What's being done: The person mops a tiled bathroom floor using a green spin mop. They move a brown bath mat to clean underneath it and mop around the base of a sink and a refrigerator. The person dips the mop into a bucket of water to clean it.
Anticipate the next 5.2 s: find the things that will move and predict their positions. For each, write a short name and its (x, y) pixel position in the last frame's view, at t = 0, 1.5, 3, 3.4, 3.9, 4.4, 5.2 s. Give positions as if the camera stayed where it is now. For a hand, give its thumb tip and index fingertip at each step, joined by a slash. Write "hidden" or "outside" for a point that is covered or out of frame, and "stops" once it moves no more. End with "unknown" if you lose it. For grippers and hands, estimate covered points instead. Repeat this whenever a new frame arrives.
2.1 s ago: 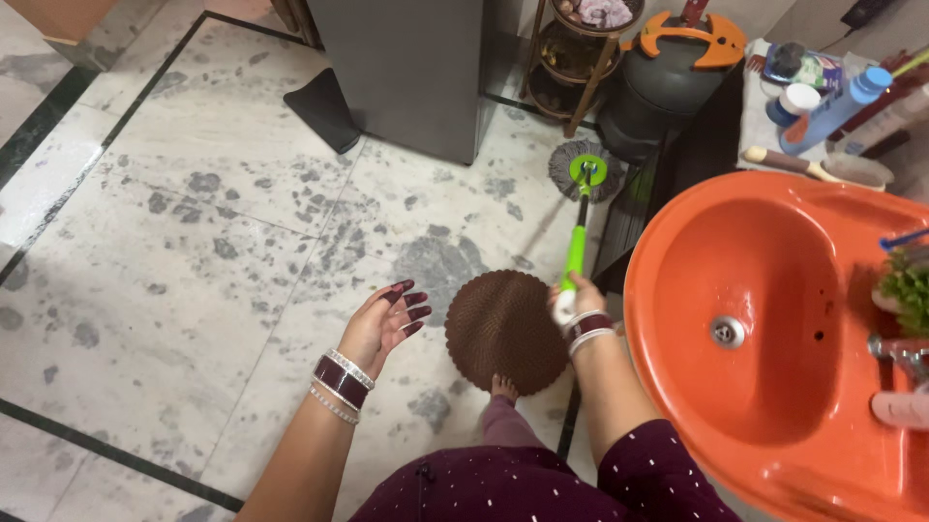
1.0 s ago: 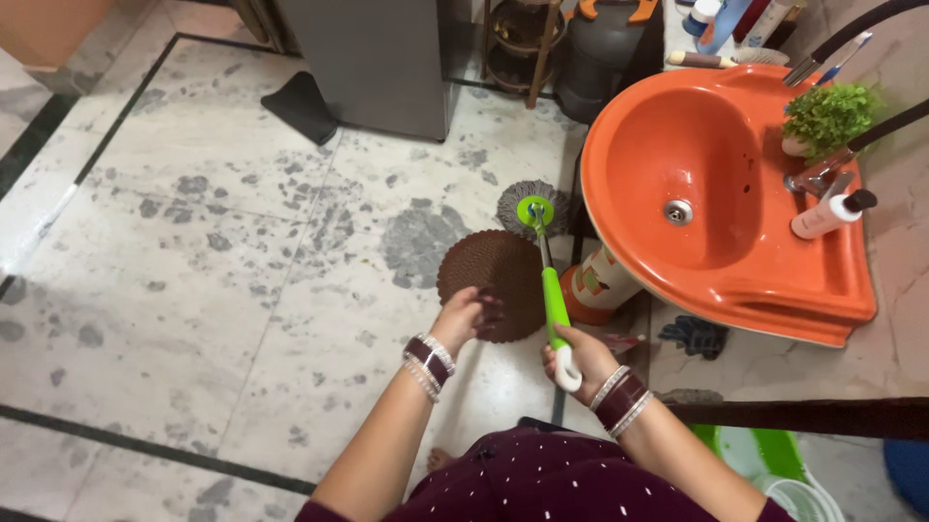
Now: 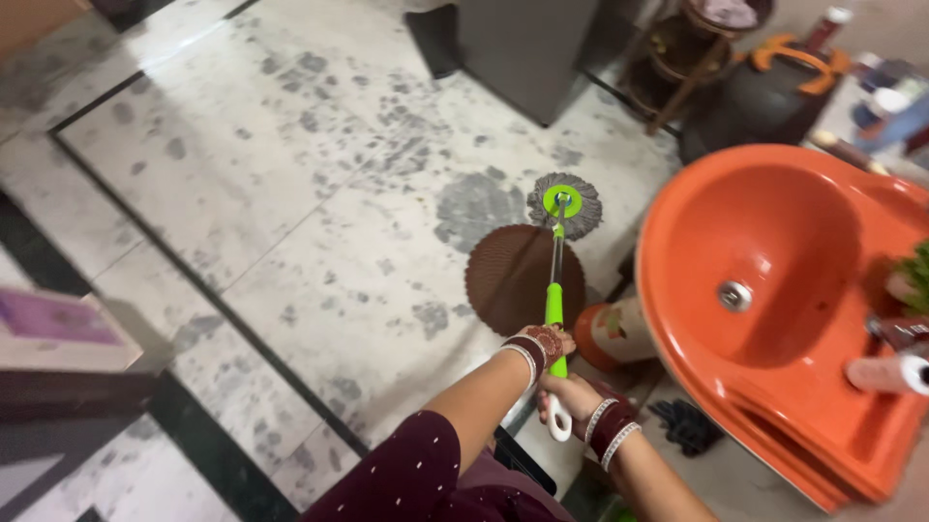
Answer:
green spin mop: (555, 287) (245, 417) (425, 365) (337, 417) outside (343, 450) (497, 394)
left hand: (559, 352)/(567, 349) (346, 432)/(351, 401) (463, 378)/(444, 350) (385, 401)/(356, 392) (304, 478)/(300, 485) (406, 402)/(413, 403) (554, 414)/(566, 405)
right hand: (538, 381)/(544, 389) (361, 459)/(375, 440) (444, 481)/(446, 461) (370, 516)/(373, 495) outside (413, 489)/(402, 465) (605, 492)/(597, 464)

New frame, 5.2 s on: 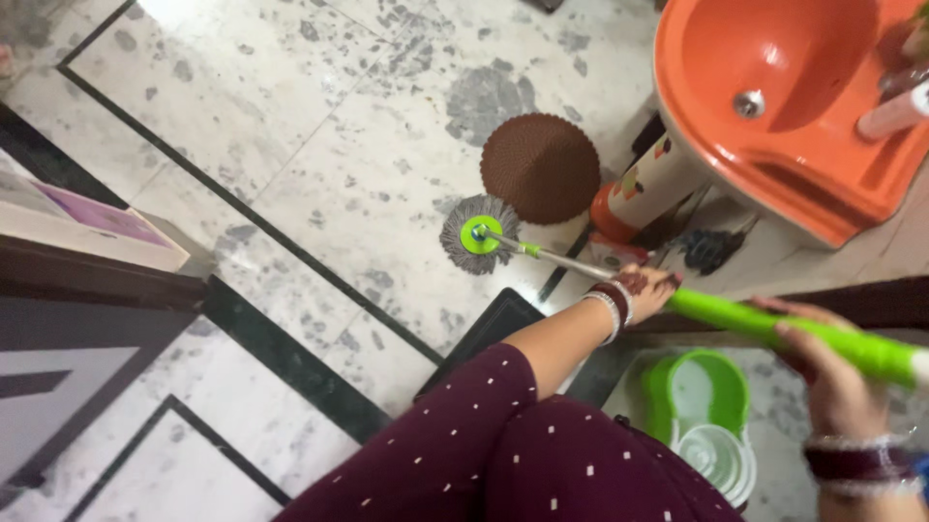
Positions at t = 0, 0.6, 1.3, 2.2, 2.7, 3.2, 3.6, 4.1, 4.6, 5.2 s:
green spin mop: (610, 277) (452, 299) (572, 371) (642, 358) (426, 323) (461, 312) (594, 343) (784, 417) (684, 402) (605, 421)
left hand: (659, 299)/(670, 290) (493, 300)/(476, 283) (595, 379)/(584, 345) (651, 361)/(654, 357) (433, 330)/(443, 322) (467, 305)/(476, 306) (590, 328)/(597, 320) (736, 386)/(745, 376) (649, 383)/(655, 381) (591, 417)/(595, 414)
right hand: (788, 330)/(768, 308) (538, 257)/(526, 247) (719, 399)/(697, 371) (796, 441)/(781, 403) (518, 373)/(509, 358) (570, 373)/(536, 358) (746, 425)/(738, 416) outside outside/(758, 517) (609, 495)/(621, 468)

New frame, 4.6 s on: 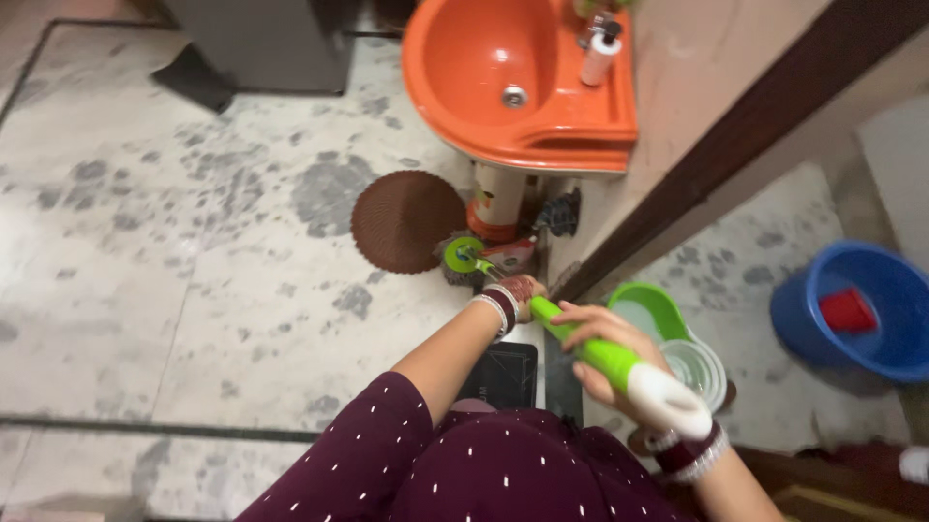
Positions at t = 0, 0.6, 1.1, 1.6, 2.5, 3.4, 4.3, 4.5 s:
green spin mop: (537, 304) (491, 361) (514, 406) (603, 504) outside outside outside outside
left hand: (535, 310)/(540, 306) (505, 368)/(508, 363) (528, 415)/(541, 406) (602, 502)/(615, 492) outside outside outside outside/(602, 509)
right hand: (576, 366)/(570, 346) (479, 411)/(474, 384) (501, 460)/(503, 431) outside outside outside outside outside

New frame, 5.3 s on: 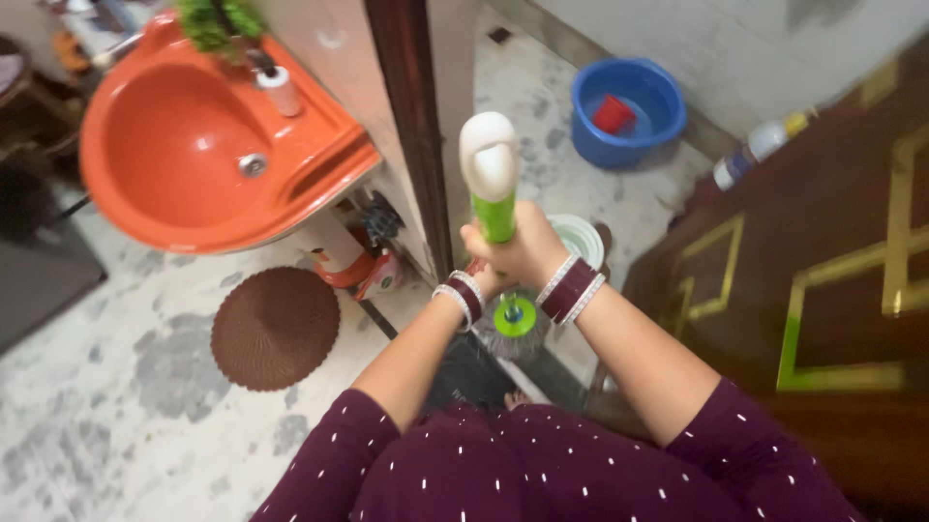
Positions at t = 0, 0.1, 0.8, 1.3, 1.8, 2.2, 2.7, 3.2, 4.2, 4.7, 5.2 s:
green spin mop: (501, 244) (480, 249) (268, 333) (301, 403) (232, 462) outside outside outside (171, 353) (258, 473) outside
left hand: (529, 268)/(527, 249) (511, 270)/(507, 250) (310, 314)/(303, 308) (299, 397)/(304, 395) (267, 442)/(262, 435) (231, 518)/(234, 519) outside (256, 514)/(252, 520) (192, 333)/(195, 337) (279, 473)/(283, 475) outside
right hand: (466, 236)/(479, 239) (441, 243)/(456, 246) (157, 303)/(176, 295) (275, 378)/(266, 380) (241, 474)/(255, 456) outside outside (198, 512)/(201, 520) (121, 335)/(123, 338) (241, 450)/(222, 466) (243, 481)/(259, 486)

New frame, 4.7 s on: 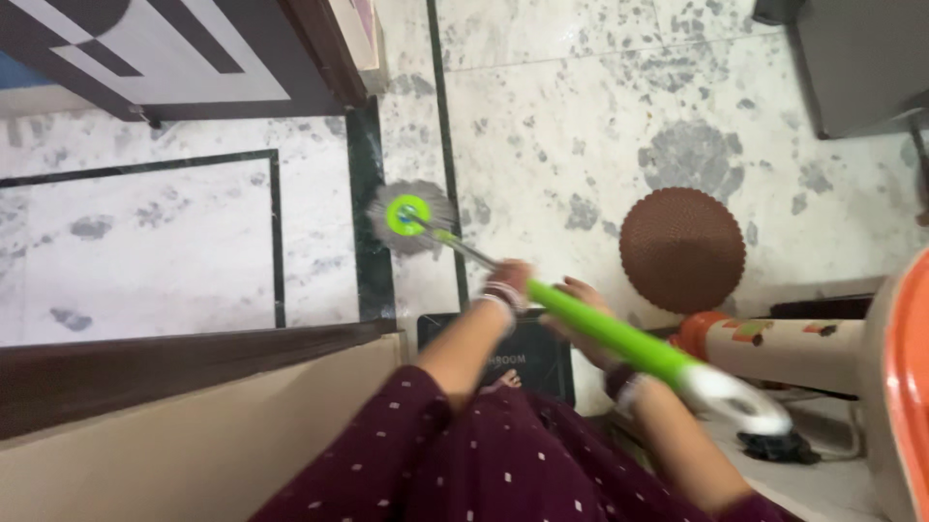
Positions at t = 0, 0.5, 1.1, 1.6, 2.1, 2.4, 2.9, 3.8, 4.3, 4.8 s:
green spin mop: (531, 289) (463, 273) (698, 373) (606, 259) (416, 203) (383, 240) (488, 272) (829, 443) outside outside
left hand: (524, 286)/(520, 287) (454, 266)/(458, 261) (693, 362)/(713, 362) (600, 260)/(610, 257) (425, 205)/(428, 202) (388, 246)/(391, 239) (486, 273)/(490, 268) (765, 447)/(787, 433) outside outside
right hand: (555, 316)/(555, 288) (515, 326)/(504, 326) (790, 478)/(750, 467) (627, 328)/(627, 306) (443, 225)/(449, 221) (443, 223)/(421, 233) (597, 253)/(560, 274) outside outside outside

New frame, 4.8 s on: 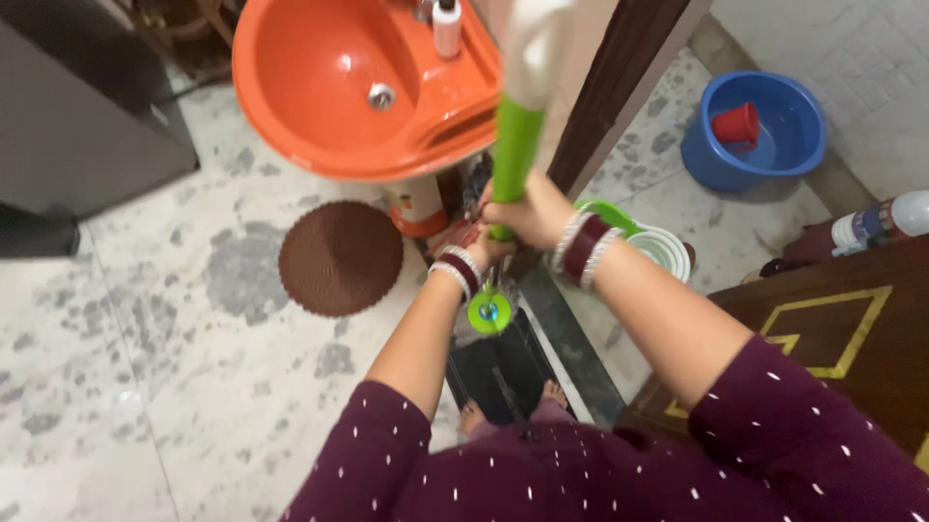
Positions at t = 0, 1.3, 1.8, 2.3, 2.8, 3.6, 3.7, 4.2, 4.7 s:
green spin mop: (502, 229) (726, 168) outside outside (875, 93) (687, 140) (713, 124) (816, 104) (835, 130)
left hand: (517, 253)/(516, 238) (594, 241)/(595, 226) (735, 228)/(714, 230) (736, 197)/(734, 214) (649, 172)/(646, 186) (646, 177)/(644, 157) (668, 168)/(666, 133) (825, 130)/(821, 118) (852, 149)/(860, 121)
right hand: (485, 209)/(485, 207) (702, 124)/(716, 144) outside unknown

